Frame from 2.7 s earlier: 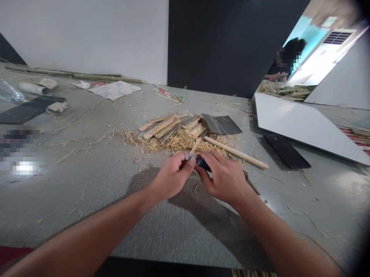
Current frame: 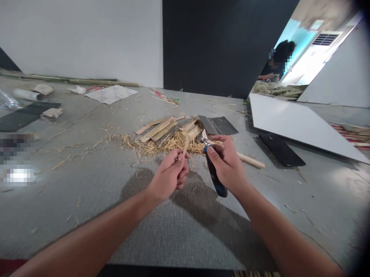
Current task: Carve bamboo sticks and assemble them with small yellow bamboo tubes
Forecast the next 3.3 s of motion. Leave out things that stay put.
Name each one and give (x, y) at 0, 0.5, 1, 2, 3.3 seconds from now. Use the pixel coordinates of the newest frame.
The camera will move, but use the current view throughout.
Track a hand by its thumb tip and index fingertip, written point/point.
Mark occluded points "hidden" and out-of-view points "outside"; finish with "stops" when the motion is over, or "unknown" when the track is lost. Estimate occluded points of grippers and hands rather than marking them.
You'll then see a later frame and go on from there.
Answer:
blue and black utility knife: (213, 169) (207, 173) (218, 174) (181, 83) (167, 58)
thin carved bamboo stick: (184, 152) (192, 157) (207, 158) (224, 100) (205, 108)
left hand: (185, 154)/(188, 160) (194, 160)/(193, 170) (210, 185)/(207, 166) (189, 107)/(189, 93) (213, 78)/(192, 79)
right hand: (210, 148)/(210, 138) (194, 159)/(188, 156) (215, 147)/(210, 151) (226, 84)/(217, 96) (206, 98)/(203, 108)

